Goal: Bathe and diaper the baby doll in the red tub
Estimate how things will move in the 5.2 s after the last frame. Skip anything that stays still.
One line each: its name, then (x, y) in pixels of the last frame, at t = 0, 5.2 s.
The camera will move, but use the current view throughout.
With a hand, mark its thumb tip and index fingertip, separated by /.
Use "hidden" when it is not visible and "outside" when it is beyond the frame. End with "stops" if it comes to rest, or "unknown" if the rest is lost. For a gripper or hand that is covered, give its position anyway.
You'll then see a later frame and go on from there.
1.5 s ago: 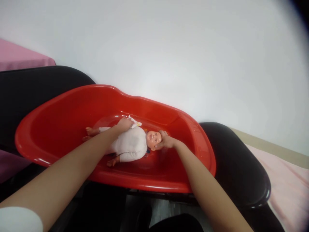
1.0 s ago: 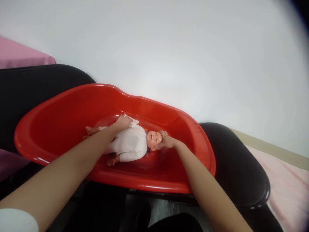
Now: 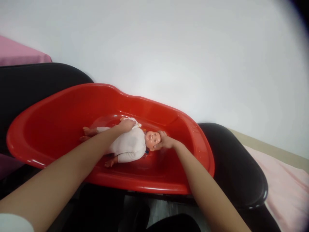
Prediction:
white patterned washcloth: (134, 123) (118, 131)
left hand: (135, 126)/(134, 126) (124, 126)/(124, 129)

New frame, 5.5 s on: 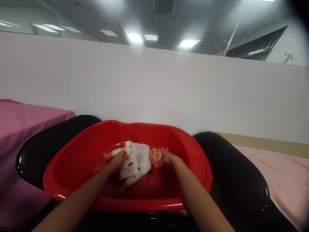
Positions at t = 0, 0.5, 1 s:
left hand: (129, 156)/(127, 157) (124, 154)/(126, 150) (122, 154)/(126, 153)

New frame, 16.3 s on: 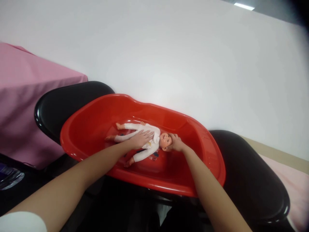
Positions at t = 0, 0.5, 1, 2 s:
white patterned washcloth: (148, 137) (140, 135) (147, 132) (123, 127)
left hand: (147, 143)/(154, 138) (135, 131)/(138, 126) (143, 132)/(147, 127) (133, 126)/(134, 123)

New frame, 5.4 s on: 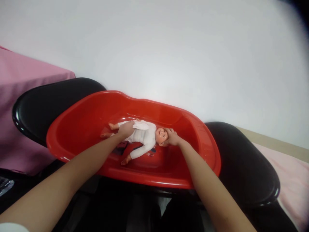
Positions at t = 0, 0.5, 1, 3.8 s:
white patterned washcloth: (139, 126) (140, 126) (143, 131) (130, 153)
left hand: (138, 125)/(135, 124) (135, 126)/(135, 126) (147, 147)/(157, 140) (142, 140)/(140, 136)

